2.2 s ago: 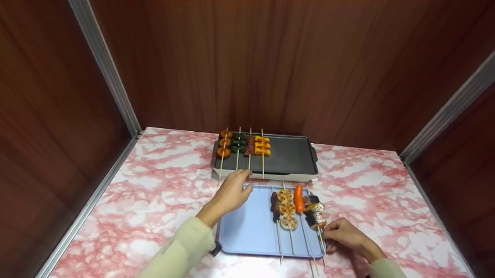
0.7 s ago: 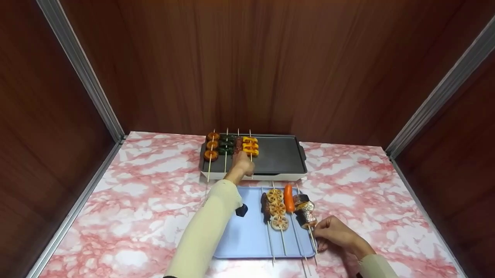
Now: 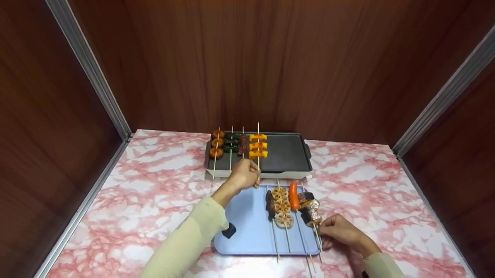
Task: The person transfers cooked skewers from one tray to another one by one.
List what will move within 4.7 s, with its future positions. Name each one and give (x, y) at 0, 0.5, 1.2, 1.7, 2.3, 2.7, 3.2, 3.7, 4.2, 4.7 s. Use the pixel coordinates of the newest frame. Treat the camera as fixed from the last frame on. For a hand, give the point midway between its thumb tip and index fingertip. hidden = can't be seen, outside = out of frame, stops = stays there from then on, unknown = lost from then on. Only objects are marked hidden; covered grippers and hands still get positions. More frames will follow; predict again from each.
yellow food skewer: (258, 146) (261, 170) (260, 199) (259, 205) stops
left hand: (264, 170) (265, 196) (267, 227) (267, 232) (269, 233) (260, 215) (246, 165) (246, 156) (244, 162) (246, 161)

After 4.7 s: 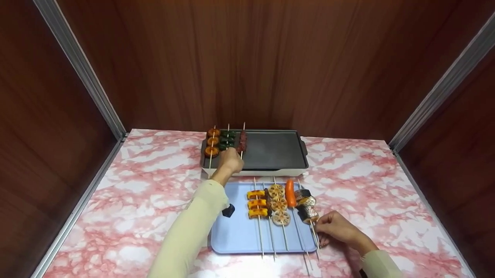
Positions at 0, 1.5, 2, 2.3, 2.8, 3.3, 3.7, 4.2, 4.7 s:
red meat skewer: (243, 142) (245, 175) (249, 196) (244, 204) stops
left hand: (241, 160) (248, 201) (252, 224) (251, 232) (250, 232) (249, 228) (243, 204) (236, 157) (230, 153)

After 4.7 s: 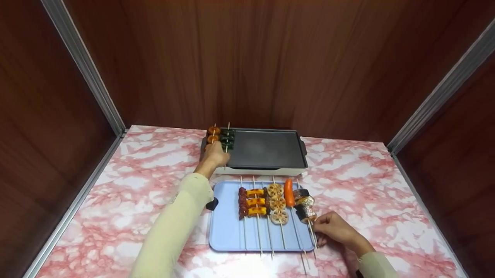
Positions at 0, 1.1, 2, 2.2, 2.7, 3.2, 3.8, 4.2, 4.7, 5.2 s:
green pepper skewer: (227, 140) (228, 138) (238, 131) (239, 134) (233, 156) (233, 185) (233, 198) (231, 202) stops
left hand: (230, 151) (230, 155) (241, 155) (241, 159) (236, 185) (236, 214) (237, 227) (237, 228) (235, 225) (216, 183)

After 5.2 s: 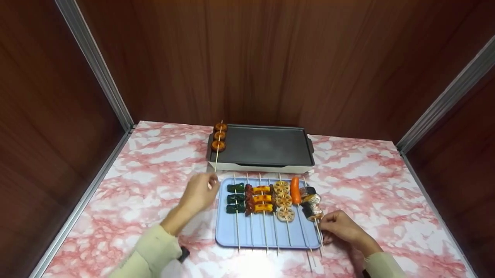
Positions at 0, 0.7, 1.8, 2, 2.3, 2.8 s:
orange-brown mushroom skewer: (220, 136) (220, 137) (218, 132) (219, 136) (222, 148) (221, 173)
left hand: (223, 180) (220, 153) (221, 152) (221, 158) (224, 172) (224, 203)

